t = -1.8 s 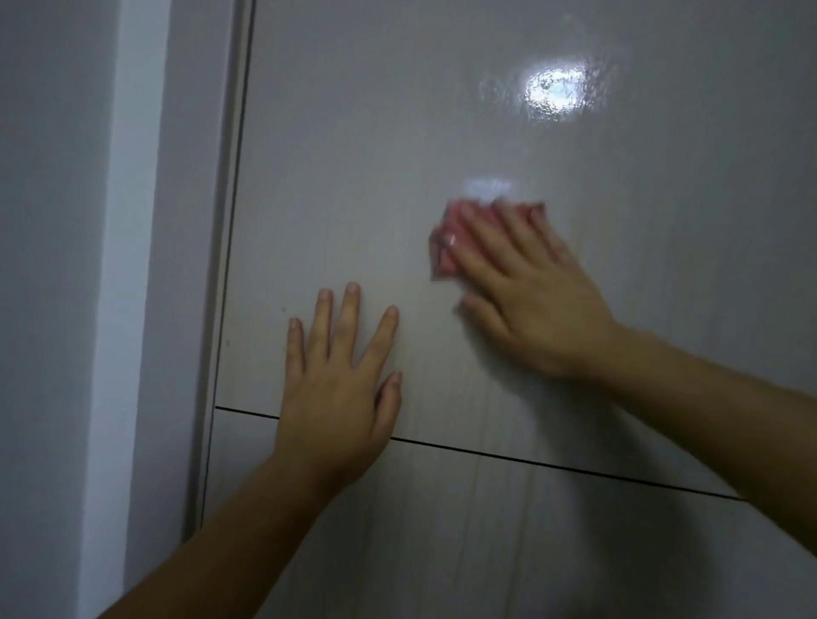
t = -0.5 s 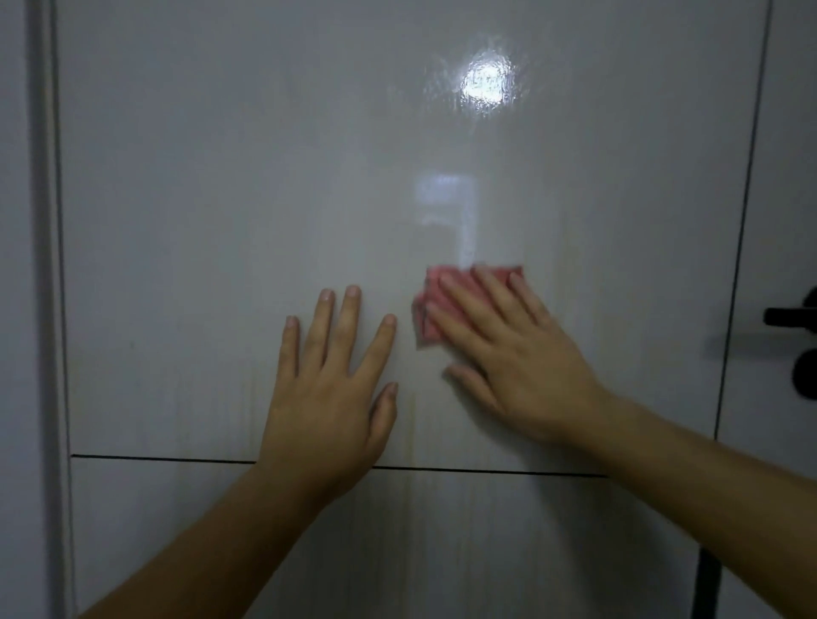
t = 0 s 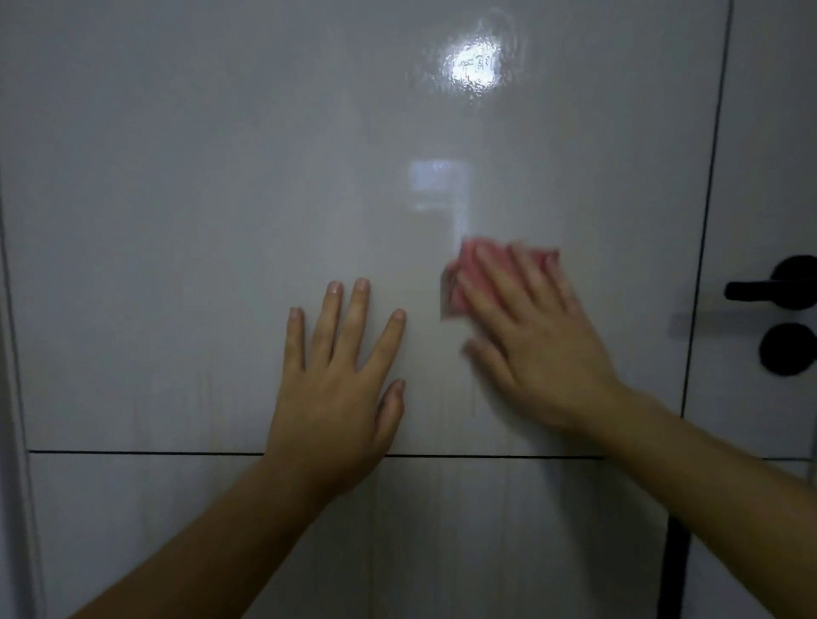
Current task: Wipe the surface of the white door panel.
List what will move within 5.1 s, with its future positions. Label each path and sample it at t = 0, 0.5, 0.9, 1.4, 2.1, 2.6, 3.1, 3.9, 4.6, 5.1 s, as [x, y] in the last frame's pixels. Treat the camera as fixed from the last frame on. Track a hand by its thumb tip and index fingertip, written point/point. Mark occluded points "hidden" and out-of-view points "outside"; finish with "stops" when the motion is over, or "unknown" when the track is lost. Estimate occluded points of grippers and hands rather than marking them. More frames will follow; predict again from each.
pink cleaning cloth: [502, 276] [579, 250] [607, 309] [662, 264] [651, 433] [718, 449] [721, 460] [552, 383] [443, 383] [395, 350]
left hand: [393, 379]/[388, 313] [450, 392]/[447, 326] [498, 393]/[497, 327] [512, 398]/[500, 325] [569, 472]/[567, 404] [562, 478]/[564, 412] [559, 485]/[563, 411] [440, 495]/[435, 412] [353, 498]/[332, 418] [291, 489]/[277, 414]
right hand: [469, 332]/[466, 263] [532, 300]/[552, 228] [556, 356]/[585, 286] [602, 306]/[645, 242] [597, 474]/[632, 412] [660, 473]/[712, 426] [660, 464]/[710, 432] [501, 435]/[527, 370] [418, 439]/[414, 371] [363, 409]/[368, 338]

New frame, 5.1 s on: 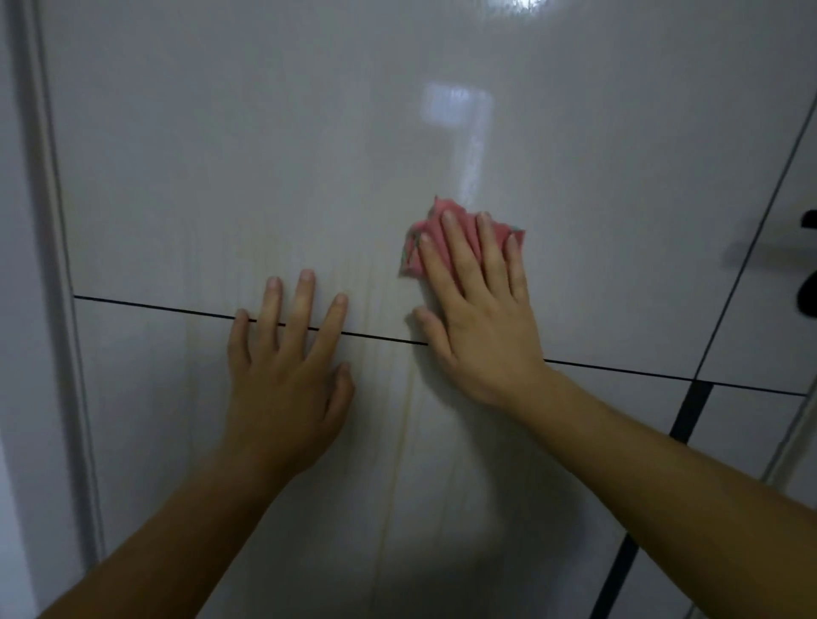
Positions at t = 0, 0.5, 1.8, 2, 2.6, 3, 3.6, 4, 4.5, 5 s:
pink cleaning cloth: [460, 243] [400, 264] [231, 243] [256, 294] [106, 265] [96, 268] [253, 300] [96, 231] [108, 300] [121, 369]
left hand: [340, 364]/[330, 294] [296, 363]/[281, 290] [228, 369]/[192, 311] [213, 374]/[176, 319] [190, 403]/[148, 355] [204, 411]/[157, 366] [222, 422]/[170, 377] [204, 443]/[148, 402] [207, 469]/[155, 426] [208, 482]/[156, 441]
right hand: [419, 298]/[433, 228] [368, 324]/[372, 255] [239, 311]/[205, 242] [273, 352]/[229, 300] [139, 327]/[94, 271] [131, 332]/[83, 278] [272, 361]/[223, 307] [104, 301]/[70, 230] [126, 365]/[85, 304] [149, 429]/[103, 381]

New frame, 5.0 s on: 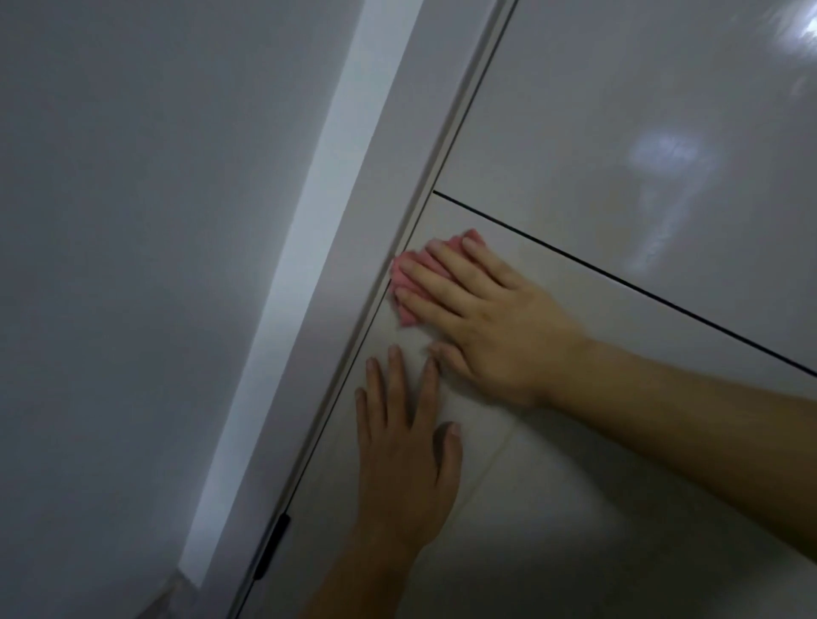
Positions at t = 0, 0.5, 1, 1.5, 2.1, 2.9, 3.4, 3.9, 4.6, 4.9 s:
pink cleaning cloth: [435, 274] [459, 247] [507, 249] [622, 354] [740, 488] outside outside outside outside outside
left hand: [452, 422]/[428, 357] [456, 425]/[427, 363] [471, 422]/[429, 359] [493, 431]/[458, 367] [589, 492]/[572, 405] [709, 588]/[769, 497] outside outside outside outside
right hand: [435, 343]/[414, 279] [448, 314]/[434, 247] [483, 311]/[483, 238] [583, 413]/[592, 341] [696, 527]/[708, 457] outside outside outside outside outside

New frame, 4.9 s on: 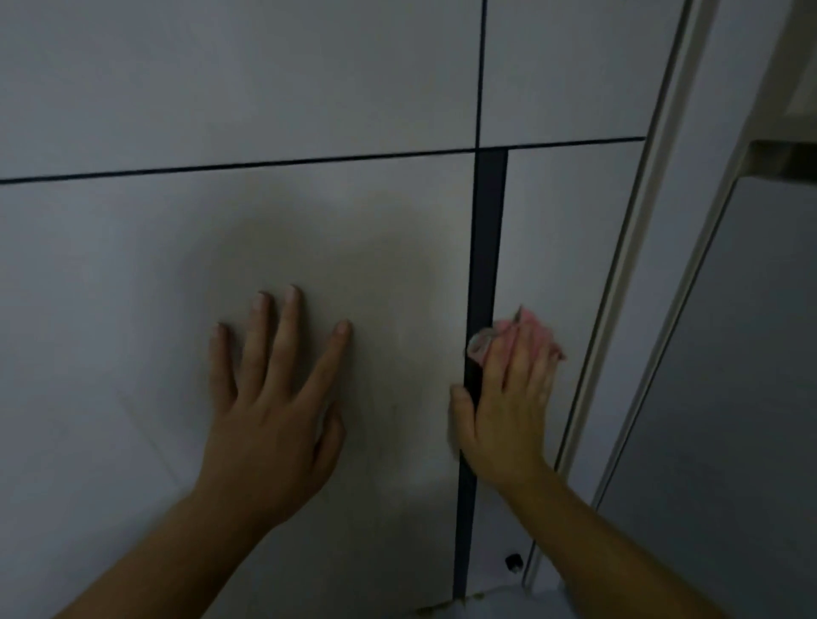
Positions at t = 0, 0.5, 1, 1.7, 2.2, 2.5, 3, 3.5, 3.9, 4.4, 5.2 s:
pink cleaning cloth: [516, 342] [461, 336] [359, 268] [208, 368] outside outside outside outside outside outside outside
left hand: [334, 400]/[331, 317] [335, 425]/[339, 347] [252, 446]/[223, 370] [68, 484]/outside outside outside outside outside outside outside outside
right hand: [458, 375]/[508, 324] [408, 374]/[436, 314] [327, 330]/[327, 266] [216, 430]/[158, 381] outside outside outside outside [17, 468]/outside [91, 469]/[26, 419] [54, 496]/outside

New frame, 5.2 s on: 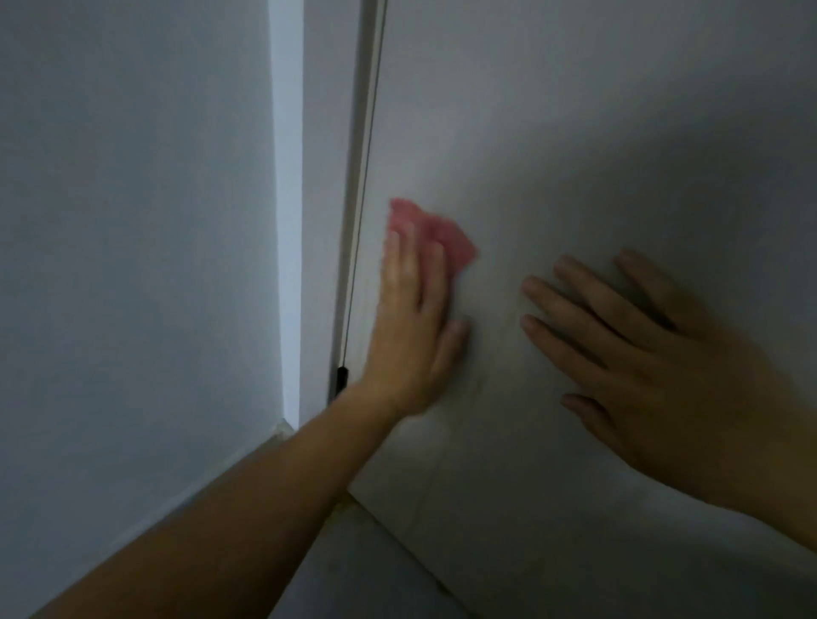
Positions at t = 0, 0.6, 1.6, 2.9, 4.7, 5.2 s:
pink cleaning cloth: [429, 243] [451, 295] [405, 337] [392, 412] hidden hidden
left hand: [466, 306]/[428, 235] [475, 349]/[446, 284] [465, 382]/[405, 331] [431, 427]/[386, 401] unknown
right hand: [568, 378]/[544, 296] [602, 411]/[568, 329] [546, 430]/[526, 352] [525, 457]/[507, 386] unknown

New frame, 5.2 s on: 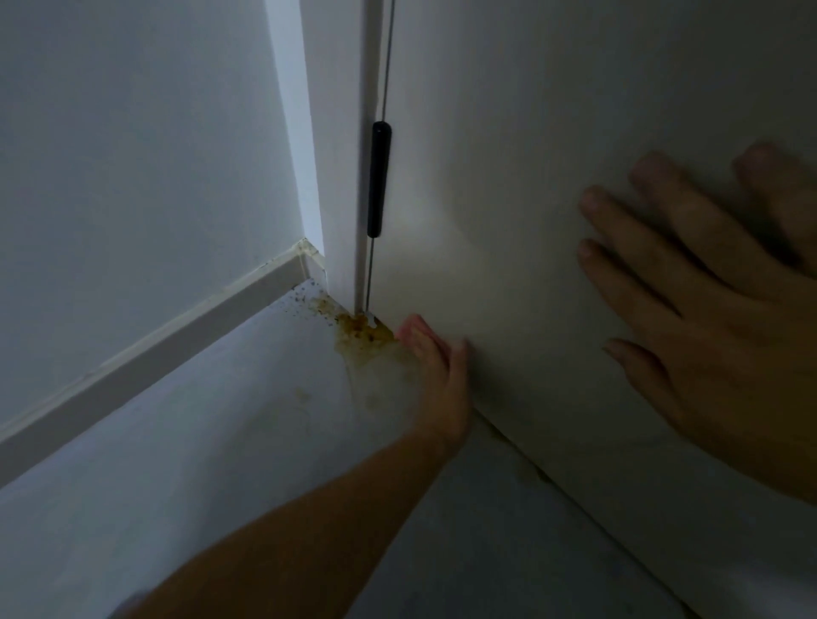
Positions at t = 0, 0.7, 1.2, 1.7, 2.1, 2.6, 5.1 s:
pink cleaning cloth: hidden [464, 370] [633, 173] hidden hidden hidden hidden

